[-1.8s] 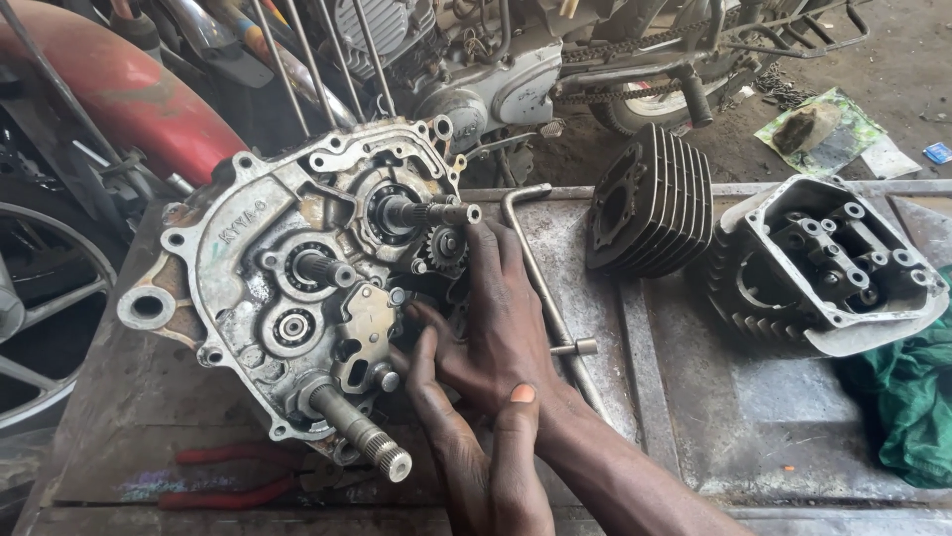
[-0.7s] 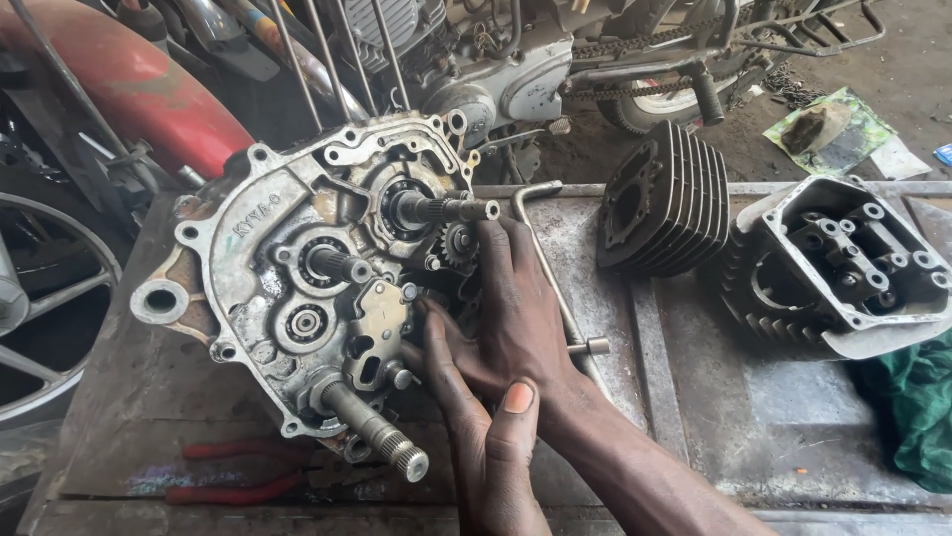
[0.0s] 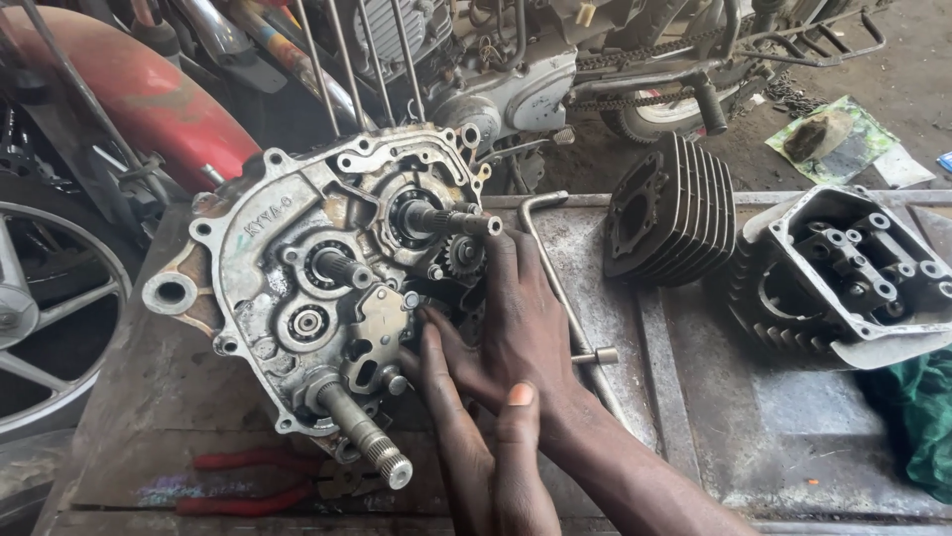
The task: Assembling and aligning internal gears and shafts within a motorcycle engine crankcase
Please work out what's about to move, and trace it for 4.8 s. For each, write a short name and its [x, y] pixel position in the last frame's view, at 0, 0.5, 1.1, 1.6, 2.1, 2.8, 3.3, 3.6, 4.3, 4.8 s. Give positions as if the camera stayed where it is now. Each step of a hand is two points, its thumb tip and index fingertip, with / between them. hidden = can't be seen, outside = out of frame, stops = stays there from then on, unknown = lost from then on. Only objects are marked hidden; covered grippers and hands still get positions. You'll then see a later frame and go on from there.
motorcycle engine crankcase: [347, 286] [358, 278] [360, 281] [365, 277] stops
left hand: [521, 392]/[425, 323] [397, 337]/[347, 234] [406, 314]/[341, 136] [409, 293]/[348, 138] [408, 273]/[347, 137] [397, 253]/[346, 143] [386, 249]/[342, 137] [385, 248]/[345, 150] [409, 285]/[345, 137] [411, 277]/[343, 137]
right hand: [426, 312]/[468, 231] [425, 307]/[475, 236] [418, 318]/[463, 226] [420, 318]/[475, 221] [418, 316]/[484, 234] [418, 321]/[468, 227] [428, 313]/[471, 226] [429, 312]/[486, 210] [432, 306]/[477, 228] [427, 303]/[469, 222]

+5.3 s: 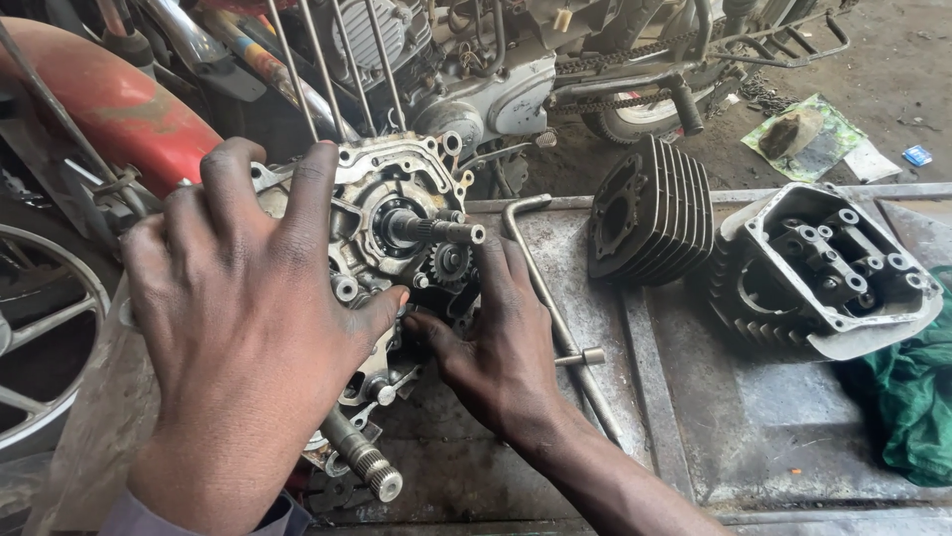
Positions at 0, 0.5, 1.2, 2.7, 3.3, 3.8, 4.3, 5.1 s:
T-handle socket wrench: [564, 360] [564, 360] [564, 360] [564, 360] [521, 400] [489, 337] [482, 328] [465, 350]
left hand: [401, 302]/[320, 153] [402, 306]/[315, 148] [412, 306]/[407, 140] [392, 309]/[419, 179] [400, 287]/[424, 172] [396, 295]/[419, 182] stops
right hand: [407, 314]/[453, 236] [407, 319]/[459, 223] [415, 327]/[465, 237] [428, 343]/[457, 261] [539, 367]/[510, 350] [514, 336]/[549, 367] [488, 334]/[517, 340] [518, 353]/[513, 374]

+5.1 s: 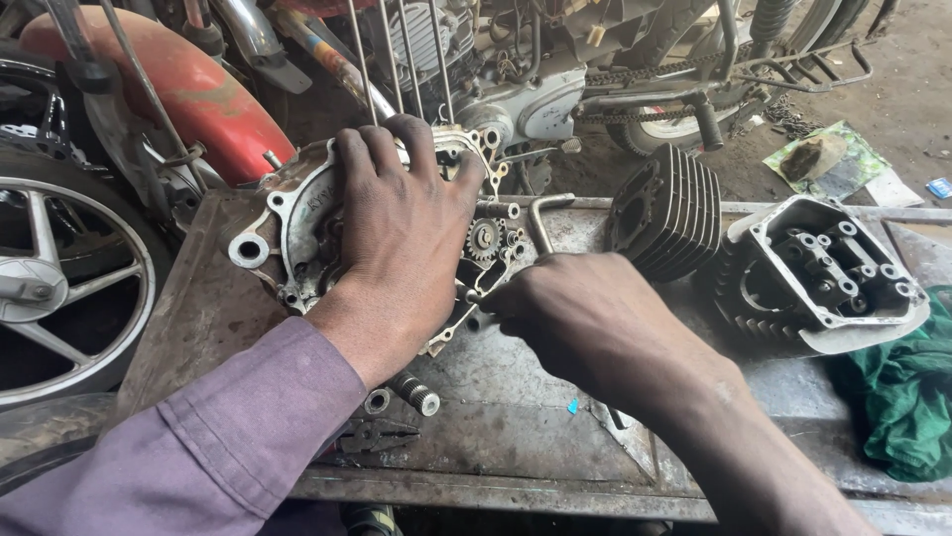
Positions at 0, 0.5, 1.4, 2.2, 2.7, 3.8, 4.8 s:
T-handle socket wrench: [491, 301] [520, 304] [488, 318] [496, 305] [485, 332] [484, 348] [490, 345]
right hand: [533, 315]/[528, 333] [507, 287]/[474, 301] [538, 323]/[516, 329] [515, 319]/[490, 311] [526, 305]/[506, 324] [514, 319]/[490, 317] [527, 323]/[491, 313]

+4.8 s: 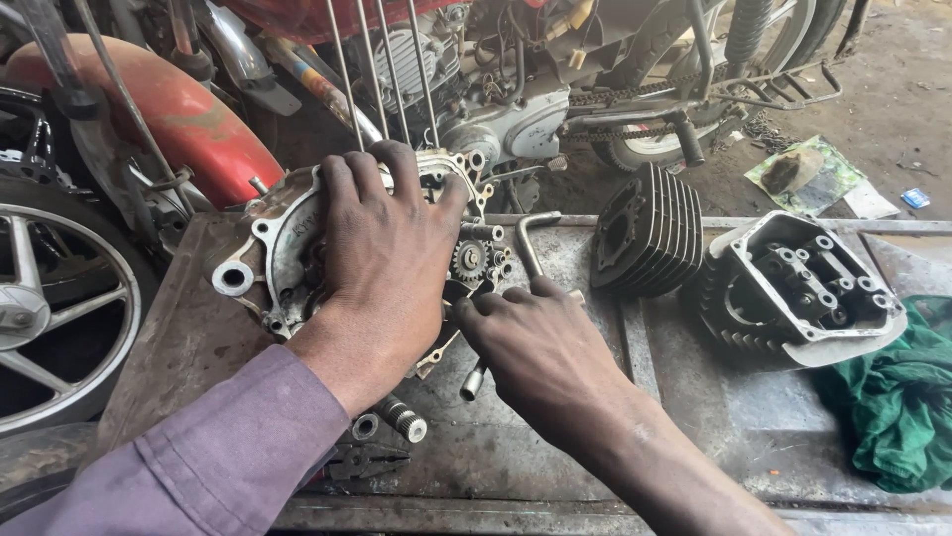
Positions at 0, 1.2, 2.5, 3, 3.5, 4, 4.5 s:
T-handle socket wrench: [479, 368] [490, 313] [472, 327] [491, 345] [482, 352] [477, 319] [488, 303]
left hand: [424, 275]/[440, 194] [409, 275]/[437, 194] [328, 215]/[293, 170] [326, 208]/[292, 171] [324, 208]/[286, 169] [325, 204]/[280, 166] [316, 201]/[271, 164]
right hand: [517, 343]/[481, 334] [459, 323]/[471, 352] [494, 349]/[478, 351] [485, 326]/[461, 313] [471, 325]/[479, 340] [456, 317]/[455, 319] [459, 303]/[470, 328]

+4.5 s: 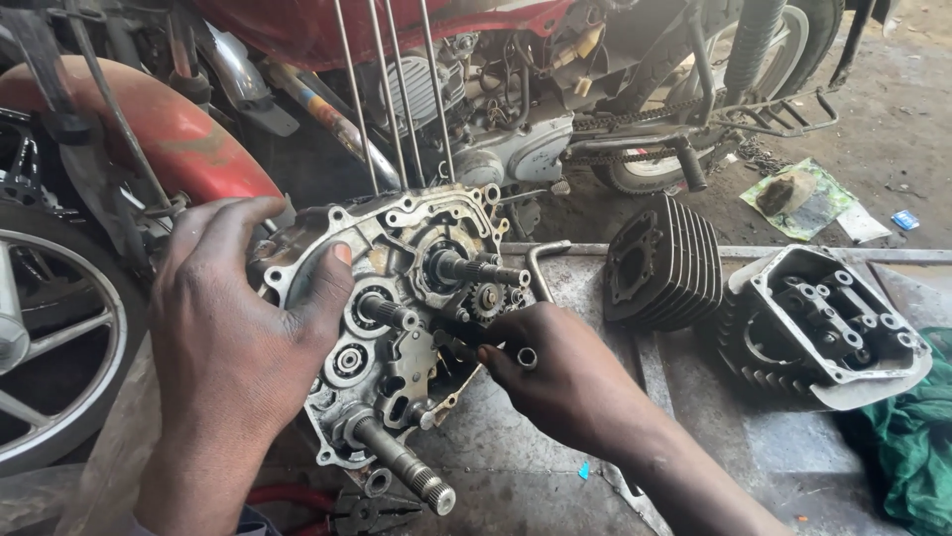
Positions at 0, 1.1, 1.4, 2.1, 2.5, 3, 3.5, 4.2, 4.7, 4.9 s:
motorcycle engine crankcase: [390, 322] [386, 326] [388, 325] [388, 329] [395, 330] [402, 330] [407, 333] [422, 321] [424, 336] [432, 323]
T-handle socket wrench: [513, 351] [573, 346] [575, 334] [553, 360] [565, 365] stops
left hand: [336, 251]/[287, 211] [319, 228]/[301, 248] [337, 247]/[297, 239] [343, 260]/[313, 245] [368, 279]/[299, 237] [371, 289]/[285, 210] [361, 335]/[301, 207] [374, 327]/[339, 178] [282, 227]/[301, 203] [288, 158]/[304, 167]
right hand: [481, 351]/[493, 378] [577, 354]/[568, 327] [585, 347]/[564, 312] [556, 344]/[541, 296] [553, 250]/[519, 250] [516, 284]/[529, 230] [551, 242]/[548, 198] [535, 267]/[513, 243] [554, 320]/[522, 258] [547, 336]/[552, 306]

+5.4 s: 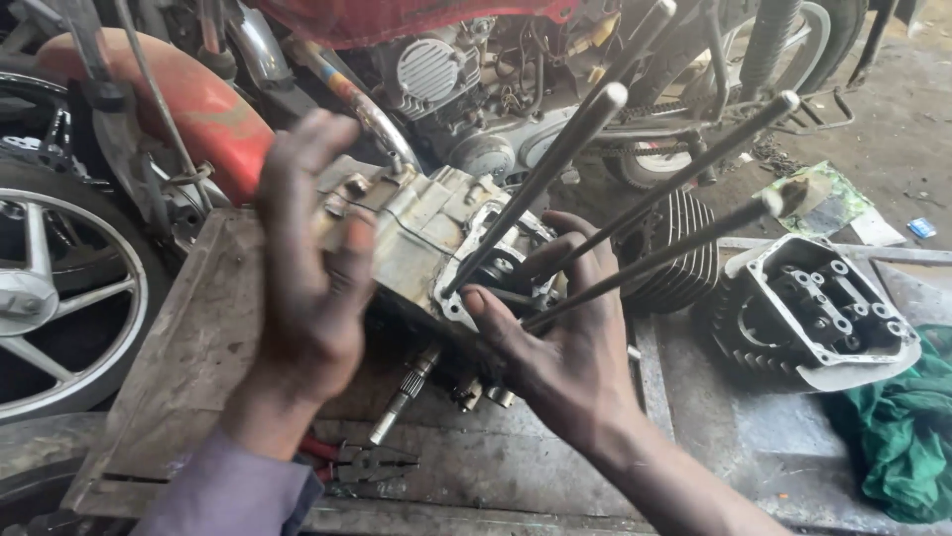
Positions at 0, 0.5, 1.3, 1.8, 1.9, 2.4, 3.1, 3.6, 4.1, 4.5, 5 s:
motorcycle engine crankcase: [439, 275] [435, 273] [424, 271] [405, 259] [413, 262] [418, 258] [428, 271] [426, 271] [425, 271] [427, 271] [436, 274]
left hand: [355, 228]/[345, 127] [410, 266]/[423, 229] [344, 191]/[383, 111] [389, 305]/[413, 247] [429, 317]/[425, 259] [442, 271]/[420, 248] [434, 281]/[431, 271] [442, 314]/[425, 286] [445, 335]/[425, 306] [450, 329]/[436, 294] [440, 304]/[431, 284]
right hand: [474, 295]/[518, 281] [524, 341]/[516, 275] [450, 367]/[461, 313] [451, 318]/[454, 295] [450, 300]/[462, 282] [532, 264]/[510, 188] [533, 222]/[486, 227] [512, 237]/[479, 242] [511, 239]/[482, 238] [518, 240]/[501, 237] [532, 269]/[518, 262]

